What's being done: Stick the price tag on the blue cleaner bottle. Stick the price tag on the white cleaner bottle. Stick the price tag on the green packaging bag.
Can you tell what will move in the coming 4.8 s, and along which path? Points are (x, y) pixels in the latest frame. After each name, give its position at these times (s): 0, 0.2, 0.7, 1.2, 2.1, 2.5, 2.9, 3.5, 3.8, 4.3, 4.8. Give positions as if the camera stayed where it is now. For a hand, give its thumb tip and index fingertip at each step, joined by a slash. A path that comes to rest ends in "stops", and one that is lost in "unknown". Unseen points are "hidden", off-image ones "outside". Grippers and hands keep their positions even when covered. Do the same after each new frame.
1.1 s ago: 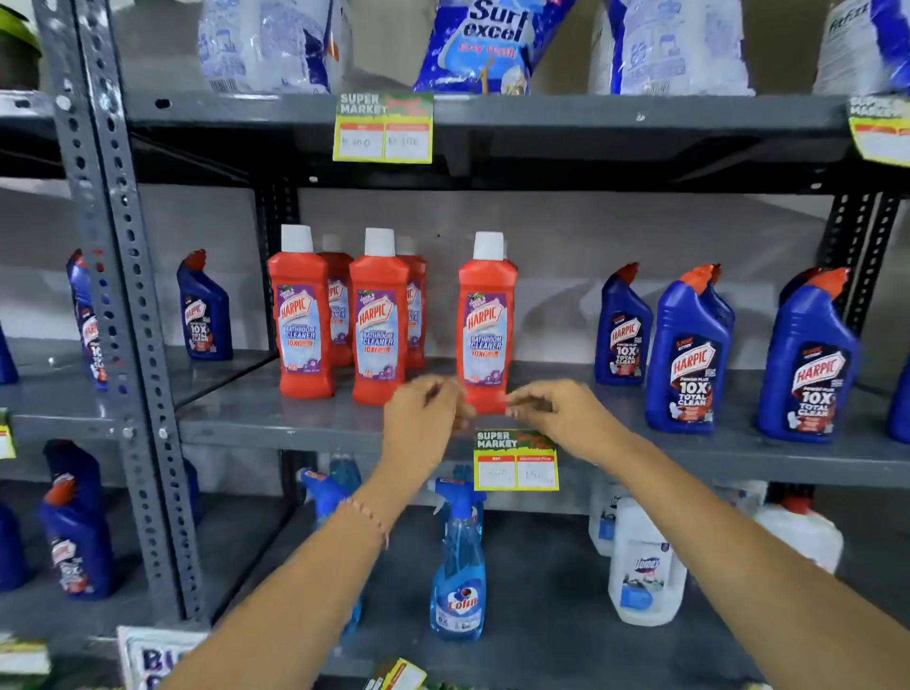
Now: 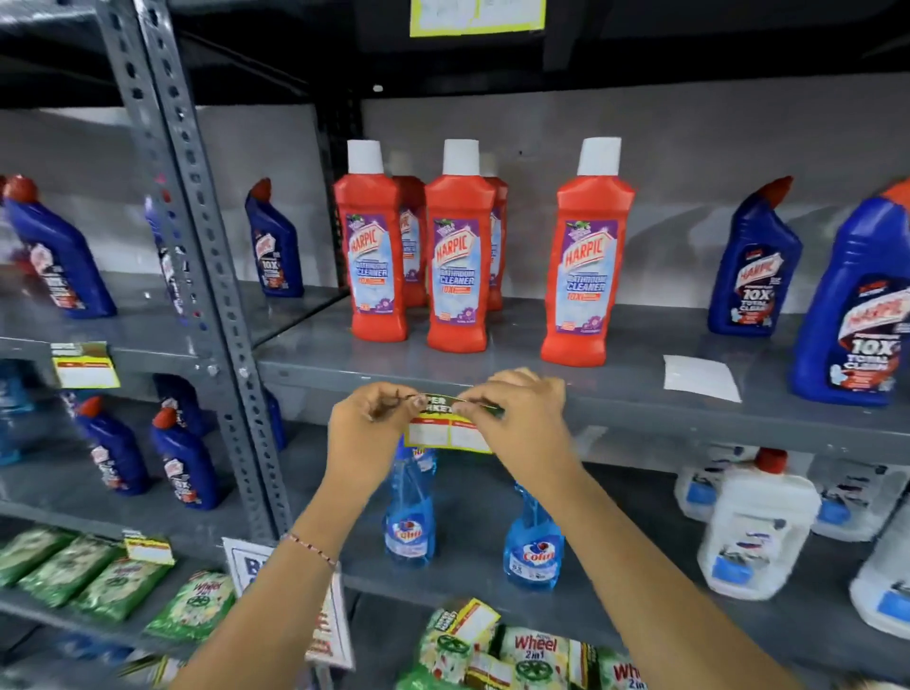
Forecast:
yellow-green price tag marked 300/150: (445, 424) (425, 414) stops
yellow-green price tag marked 198/99: (701, 377) (701, 377) (701, 377) (698, 397) outside outside outside stops
left hand: (416, 408)/(418, 403) (393, 394)/(392, 392) (384, 380)/(358, 367) (558, 411)/(575, 390) (891, 449)/(887, 462) (893, 452)/(872, 482) (861, 607)/(839, 644) outside outside outside (669, 685)/outside
right hand: (455, 407)/(456, 402) (432, 389)/(435, 387) (480, 388)/(469, 364) (681, 422)/(709, 355) outside outside outside/(879, 659) outside outside outside outside

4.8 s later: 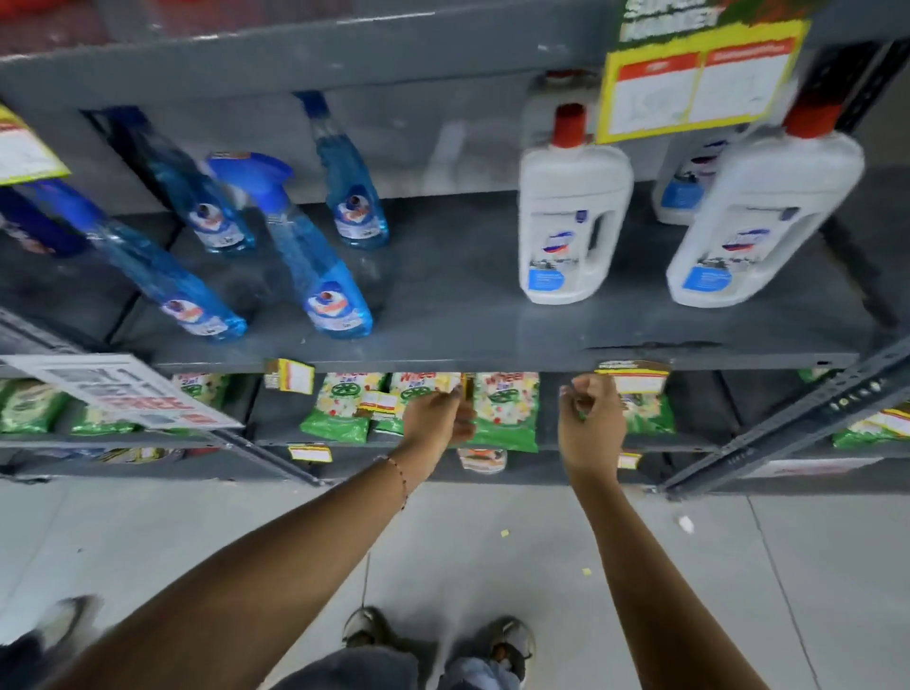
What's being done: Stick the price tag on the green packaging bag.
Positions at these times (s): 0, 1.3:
yellow-green supermarket price tag: (290, 376) (267, 393)
left hand: (461, 390)/(469, 406) (235, 373)/(238, 374)
right hand: (568, 391)/(572, 391) (262, 376)/(267, 375)

